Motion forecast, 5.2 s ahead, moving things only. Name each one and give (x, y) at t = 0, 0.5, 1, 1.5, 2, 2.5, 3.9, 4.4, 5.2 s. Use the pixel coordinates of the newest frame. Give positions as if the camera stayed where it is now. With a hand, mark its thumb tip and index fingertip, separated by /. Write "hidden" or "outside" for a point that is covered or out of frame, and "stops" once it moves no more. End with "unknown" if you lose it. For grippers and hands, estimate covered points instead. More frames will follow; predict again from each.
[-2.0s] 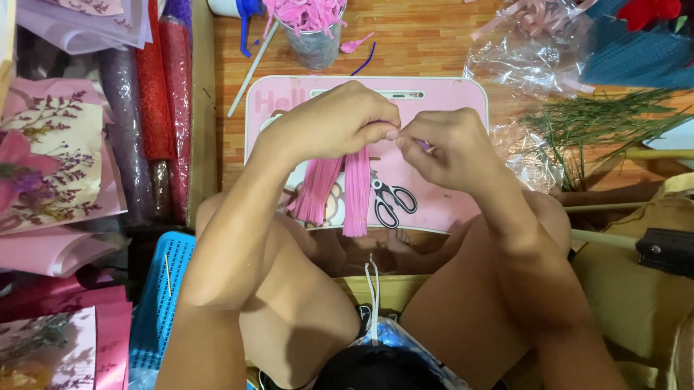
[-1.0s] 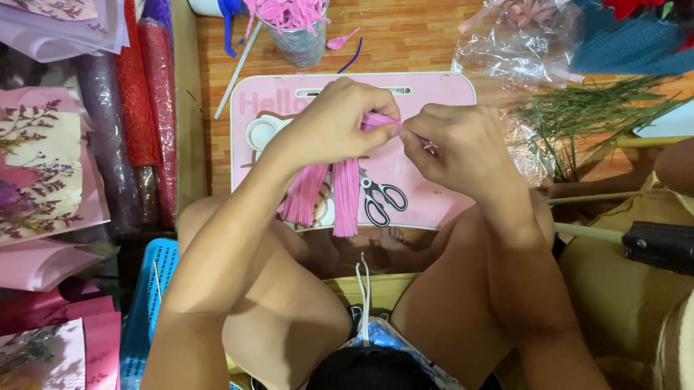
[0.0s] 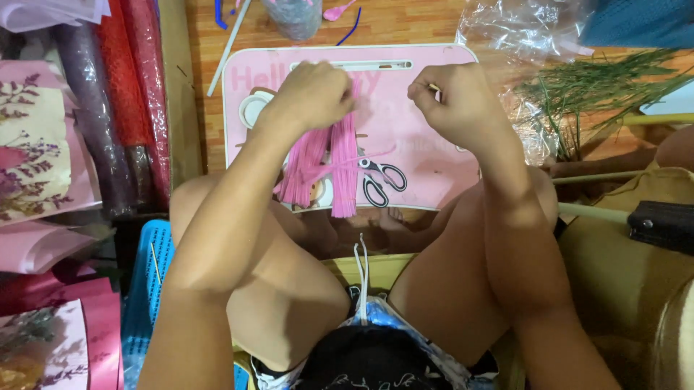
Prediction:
pink pipe-cleaner petal with two tails: (338, 167) (354, 145) (401, 68) (394, 91) (381, 95) (414, 106) (374, 47) (362, 47) (317, 12)
thin wooden stick: (432, 89) (433, 78) (456, 77) (427, 99) (405, 118) hidden (407, 101) (396, 96) (455, 17)
left hand: (351, 105)/(332, 115) (338, 160)/(338, 161) (394, 74)/(408, 81) (397, 96)/(400, 101) (380, 95)/(369, 102) (398, 87)/(388, 95) (366, 28)/(370, 31) (354, 37)/(370, 44) (304, 17)/(317, 23)
right hand: (419, 95)/(410, 104) (434, 84)/(413, 85) (416, 60)/(423, 60) (410, 85)/(405, 82) (400, 98)/(412, 108) (410, 95)/(410, 109) (390, 86)/(390, 94) (446, 57)/(406, 61) (445, 41)/(423, 41)

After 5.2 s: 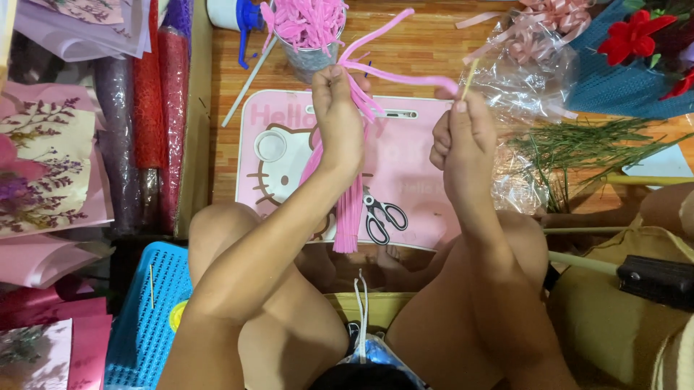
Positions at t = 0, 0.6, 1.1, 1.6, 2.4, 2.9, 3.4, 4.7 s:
pink pipe-cleaner petal with two tails: (352, 71) (365, 74) (400, 107) (374, 76) (387, 107) (374, 85) (364, 67) (407, 98)
thin wooden stick: (467, 85) (469, 86) (368, 196) (450, 79) hidden hidden (434, 82) (444, 87)
left hand: (335, 71)/(346, 76) (357, 77)/(364, 85) (395, 98)/(396, 102) (375, 78)/(376, 83) (395, 100)/(395, 106) (378, 82)/(378, 80) (370, 71)/(372, 76) (399, 103)/(403, 84)
right hand: (458, 103)/(438, 100) (463, 104)/(442, 123) (381, 193)/(405, 200) (453, 88)/(434, 101) (421, 168)/(443, 180) (429, 125)/(431, 153) (441, 102)/(427, 123) (454, 104)/(435, 125)

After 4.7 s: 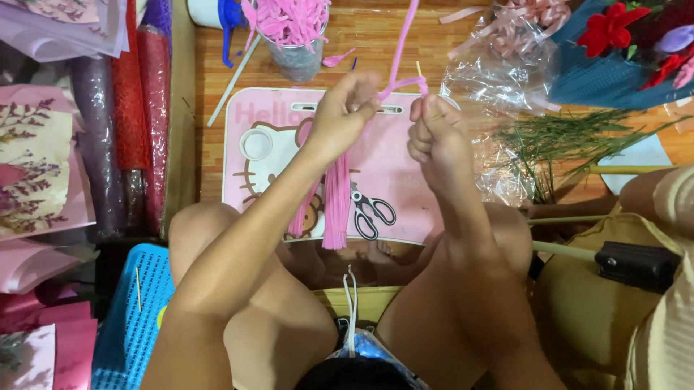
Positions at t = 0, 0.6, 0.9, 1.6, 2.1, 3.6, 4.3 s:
pink pipe-cleaner petal with two tails: (387, 92) (384, 104) (383, 117) (402, 108) (405, 92) (394, 112) (396, 96)
thin wooden stick: (422, 80) (398, 99) (393, 107) (437, 75) (452, 75) (441, 89) (456, 83)
left hand: (380, 97)/(383, 78) (396, 98)/(392, 101) (390, 110)/(393, 116) (405, 121)/(405, 85) (391, 99)/(387, 95) (387, 105)/(370, 121) (391, 105)/(380, 97)
right hand: (432, 97)/(415, 118) (410, 115)/(399, 141) (404, 126)/(398, 155) (443, 94)/(429, 117) (463, 89)/(446, 109) (451, 99)/(440, 116) (463, 96)/(450, 112)

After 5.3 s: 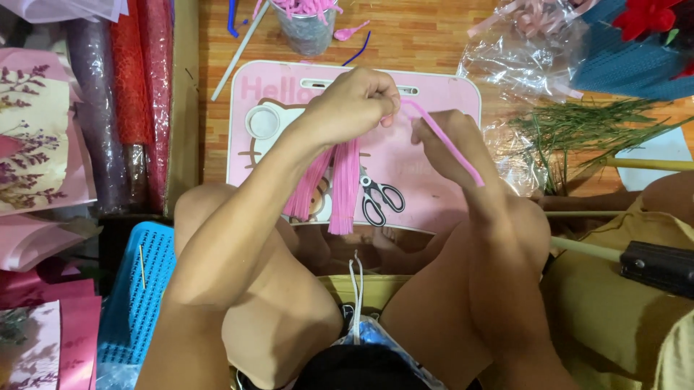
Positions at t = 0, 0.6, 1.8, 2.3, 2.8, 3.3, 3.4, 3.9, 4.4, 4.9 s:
pink pipe-cleaner petal with two tails: (406, 104) (379, 79) (403, 85) (408, 63) (388, 64) (394, 108) (398, 108) (413, 88) (409, 90) (391, 123)
thin wooden stick: hidden (408, 109) (409, 109) (430, 58) (416, 81) (419, 100) (424, 96) (447, 75) (415, 98) (406, 127)
left hand: (385, 109)/(388, 120) (383, 73)/(376, 82) (386, 85)/(393, 94) (395, 69)/(397, 72) (407, 68)/(411, 70) (434, 113)/(424, 122) (436, 108)/(426, 118) (423, 77)/(426, 83) (402, 95)/(407, 103) (414, 110)/(418, 113)
right hand: (424, 128)/(417, 148) (425, 117)/(418, 144) (416, 117)/(417, 144) (432, 78)/(423, 102) (422, 101)/(407, 125) (428, 118)/(409, 136) (433, 111)/(426, 142) (453, 98)/(435, 126) (421, 109)/(408, 129) (414, 128)/(425, 160)

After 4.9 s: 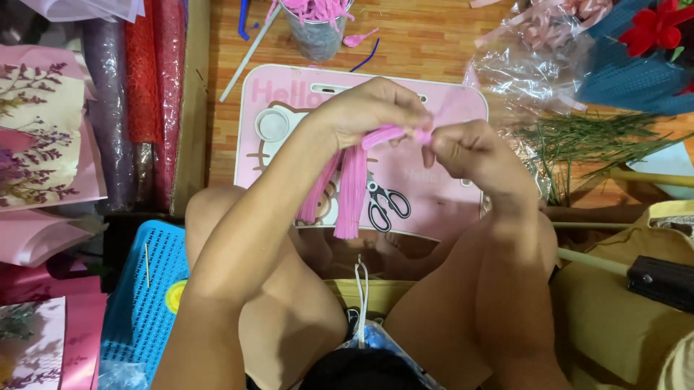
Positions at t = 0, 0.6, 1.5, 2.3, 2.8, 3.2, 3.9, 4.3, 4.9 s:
pink pipe-cleaner petal with two tails: (406, 131) (438, 83) (439, 85) (443, 110) (436, 108) (439, 99) (442, 103) (448, 118) (450, 129)
thin wooden stick: (421, 135) (445, 81) (467, 105) (454, 117) (448, 116) (458, 115) (453, 104) (441, 108) (441, 110)
left hand: (428, 119)/(431, 121) (441, 72)/(438, 68) (443, 72)/(442, 84) (457, 103)/(452, 109) (449, 107)/(445, 113) (447, 94)/(444, 96) (449, 95)/(439, 109) (458, 122)/(453, 125) (457, 125)/(455, 134)
right hand: (429, 137)/(438, 168) (457, 98)/(429, 116) (461, 100)/(467, 102) (461, 124)/(446, 128) (456, 122)/(444, 127) (458, 119)/(455, 125) (460, 115)/(458, 120) (457, 131)/(449, 140) (457, 136)/(446, 144)

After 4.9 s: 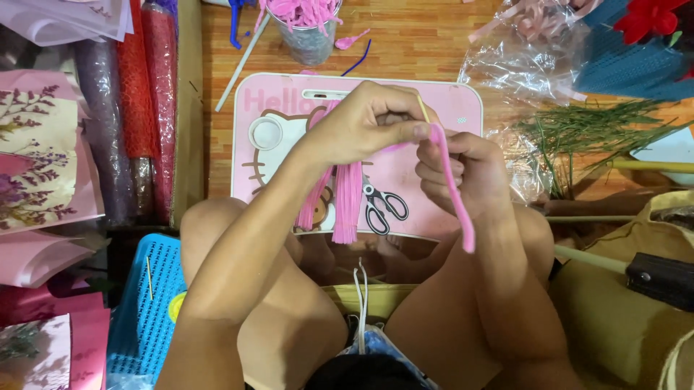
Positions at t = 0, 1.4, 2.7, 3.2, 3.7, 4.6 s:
pink pipe-cleaner petal with two tails: (434, 132) (387, 102) (376, 99) (367, 77) (370, 81) (359, 79)
thin wooden stick: (425, 113) (480, 67) hidden (459, 62) (451, 60) (434, 57)
left hand: (439, 129)/(438, 138) (394, 119)/(398, 127) (396, 105)/(390, 116) (381, 85)/(379, 96) (382, 95)/(374, 111) (371, 86)/(369, 94)
right hand: (443, 138)/(432, 147) (492, 103)/(466, 106) (484, 143)/(479, 160) (471, 89)/(454, 107) (429, 121)/(412, 127) (448, 80)/(432, 100)

